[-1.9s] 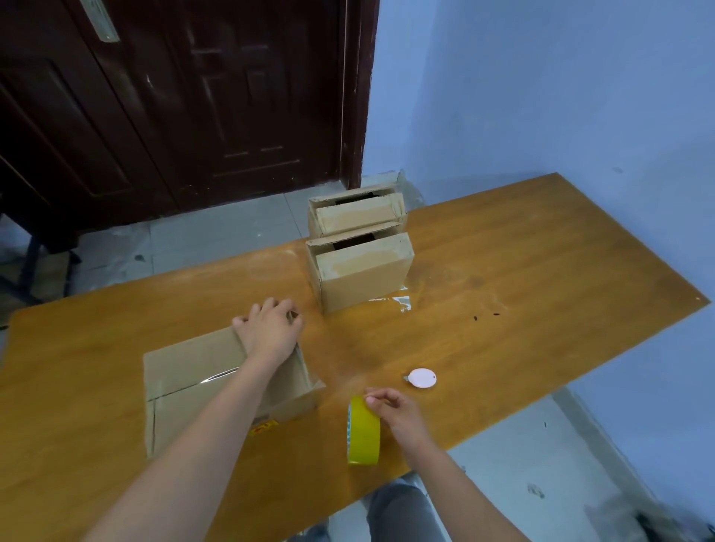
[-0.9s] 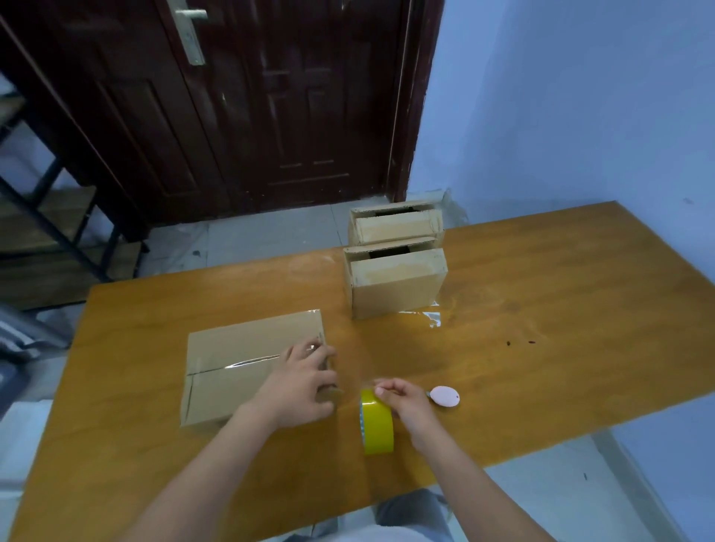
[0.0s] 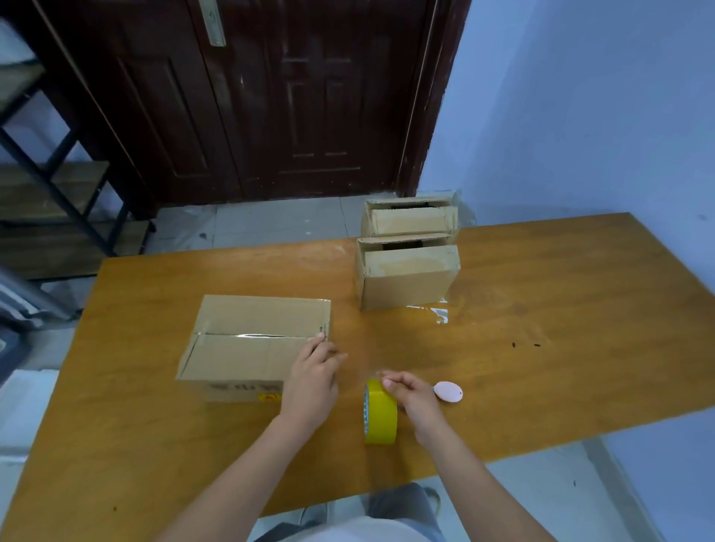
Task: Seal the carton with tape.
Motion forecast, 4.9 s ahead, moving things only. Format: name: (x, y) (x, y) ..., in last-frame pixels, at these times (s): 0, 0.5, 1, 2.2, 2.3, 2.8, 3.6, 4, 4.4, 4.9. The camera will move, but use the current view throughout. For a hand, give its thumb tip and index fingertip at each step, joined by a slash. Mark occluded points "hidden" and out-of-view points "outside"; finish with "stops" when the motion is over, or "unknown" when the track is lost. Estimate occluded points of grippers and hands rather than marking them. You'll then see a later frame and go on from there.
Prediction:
brown carton with yellow-red sticker: (257, 348) (232, 337) (232, 330) (231, 386) (230, 383) (237, 374) stops
yellow roll of packing tape: (380, 411) (378, 406) (371, 402) (345, 373) (350, 362) (341, 334) (320, 275) (344, 343) (324, 347) (325, 392)
left hand: (328, 383)/(342, 363) (283, 396)/(295, 385) (271, 413)/(285, 372) (274, 404)/(236, 402) (261, 405)/(240, 352) (312, 310)/(304, 291) (302, 256)/(316, 259) (300, 231)/(293, 240) (271, 252)/(271, 269) (261, 270)/(261, 288)
right hand: (382, 382)/(382, 386) (374, 374)/(374, 374) (363, 372)/(364, 374) (343, 357)/(346, 360) (348, 345)/(351, 347) (335, 305)/(333, 308) (293, 272)/(293, 267) (323, 290)/(359, 313) (311, 332)/(327, 344) (307, 368)/(317, 385)

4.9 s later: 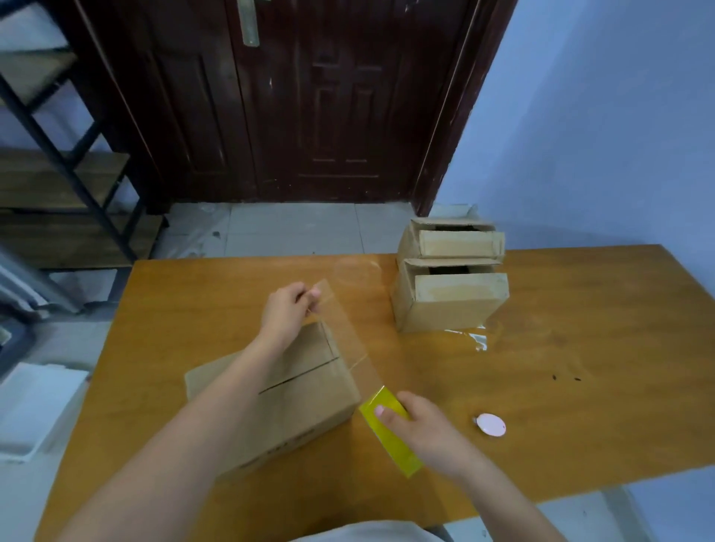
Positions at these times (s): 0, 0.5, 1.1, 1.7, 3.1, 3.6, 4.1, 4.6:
brown carton with yellow-red sticker: (277, 397) (277, 397) (277, 397) (281, 389) (275, 369) stops
yellow roll of packing tape: (392, 431) (380, 435) (375, 441) (373, 438) (358, 431) (359, 434) (369, 452) (370, 452)
left hand: (313, 289)/(313, 309) (318, 297)/(316, 316) (315, 298)/(311, 318) (320, 318)/(311, 327) (354, 379)/(349, 365) (350, 372)/(344, 358) (349, 379)/(347, 367) (372, 449)/(340, 372)
right hand: (372, 404)/(381, 422) (370, 423)/(369, 416) (367, 426)/(366, 423) (362, 414)/(362, 419) (350, 409)/(353, 428) (356, 441)/(353, 436) (359, 429)/(383, 447) (412, 416)/(410, 419)

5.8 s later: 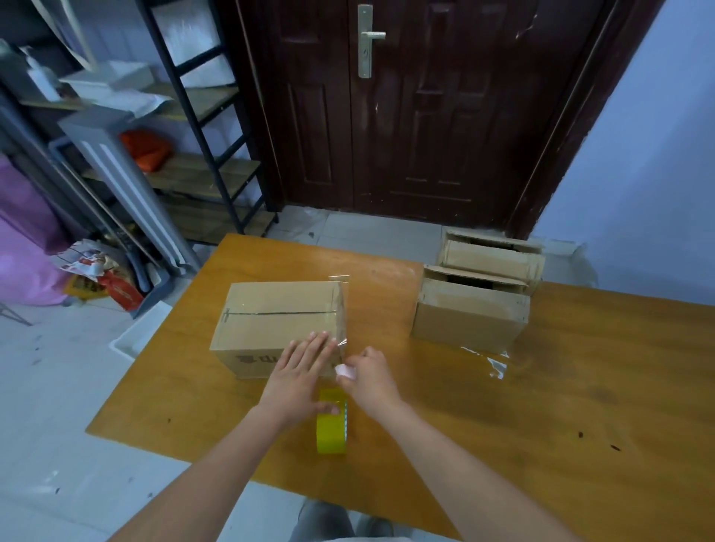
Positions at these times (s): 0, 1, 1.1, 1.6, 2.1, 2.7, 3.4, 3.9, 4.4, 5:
brown carton with yellow-red sticker: (277, 327) (277, 327) (276, 327) (276, 324) (275, 325) (274, 324) (270, 334) (260, 329) (267, 335) (269, 336)
yellow roll of packing tape: (332, 422) (330, 425) (329, 423) (347, 422) (504, 425) (504, 436) (490, 424) stops
small pink oval cutter: (345, 371) (430, 407) stops
left hand: (339, 426)/(328, 344) (338, 382)/(337, 332) (337, 356)/(336, 335) (325, 364)/(324, 339) (330, 367)/(324, 341) (327, 370)/(324, 338) (316, 403)/(317, 365) (304, 320)/(313, 319) (306, 313)/(306, 301) (307, 316)/(305, 306)
right hand: (338, 373)/(344, 363) (329, 392)/(330, 387) (327, 393)/(328, 388) (350, 404)/(348, 398) (481, 415)/(473, 417) (452, 411)/(454, 374) (342, 301)/(330, 305) (358, 300)/(352, 296) (331, 319)/(333, 310) (344, 308)/(339, 305)

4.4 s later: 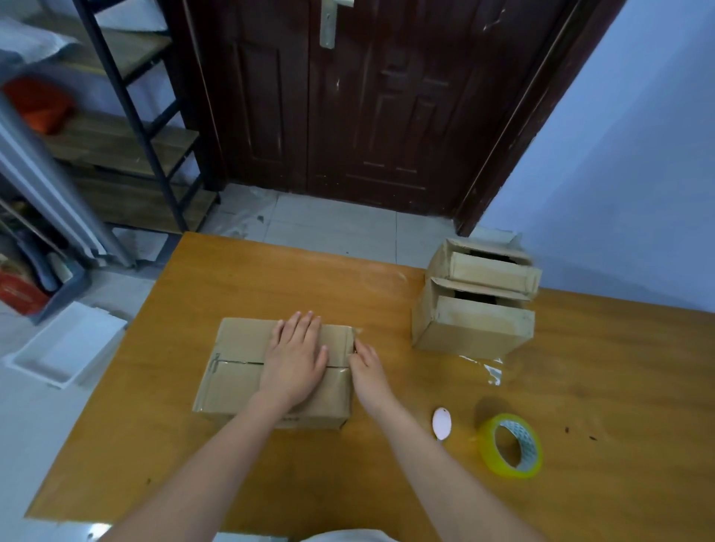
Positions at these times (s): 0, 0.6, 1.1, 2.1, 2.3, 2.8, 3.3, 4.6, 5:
left hand: (324, 345)/(313, 325) (322, 347)/(312, 331) (322, 343)/(313, 327) (326, 341)/(314, 324) (325, 341)/(313, 323) (323, 341)/(312, 325) (323, 342)/(313, 324) (326, 344)/(312, 318) (210, 318)/(185, 300)
right hand: (351, 349)/(346, 334) (357, 331)/(348, 326) (361, 334)/(356, 340) (363, 425)/(355, 391) (354, 418)/(361, 381) (360, 436)/(364, 431) (352, 408)/(372, 408) (352, 406)/(337, 398) (369, 360)/(378, 339)

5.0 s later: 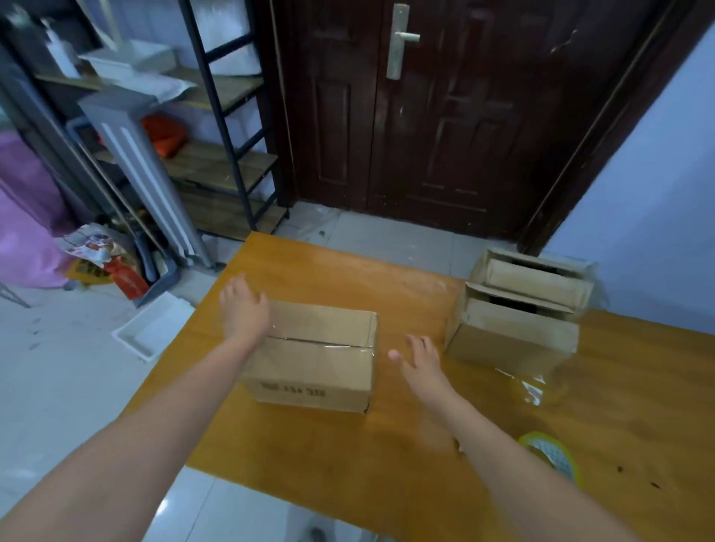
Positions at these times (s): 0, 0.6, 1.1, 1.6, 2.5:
brown carton with yellow-red sticker: (311, 355) (335, 314) (376, 358) (445, 379) (541, 395)
left hand: (257, 292)/(240, 277) (293, 284)/(277, 290) (317, 373)/(319, 340) (390, 406)/(378, 374) (500, 402)/(481, 354)
right hand: (389, 346)/(403, 332) (429, 309)/(405, 332) (432, 404)/(443, 376) (493, 423)/(505, 409) (586, 408)/(597, 382)

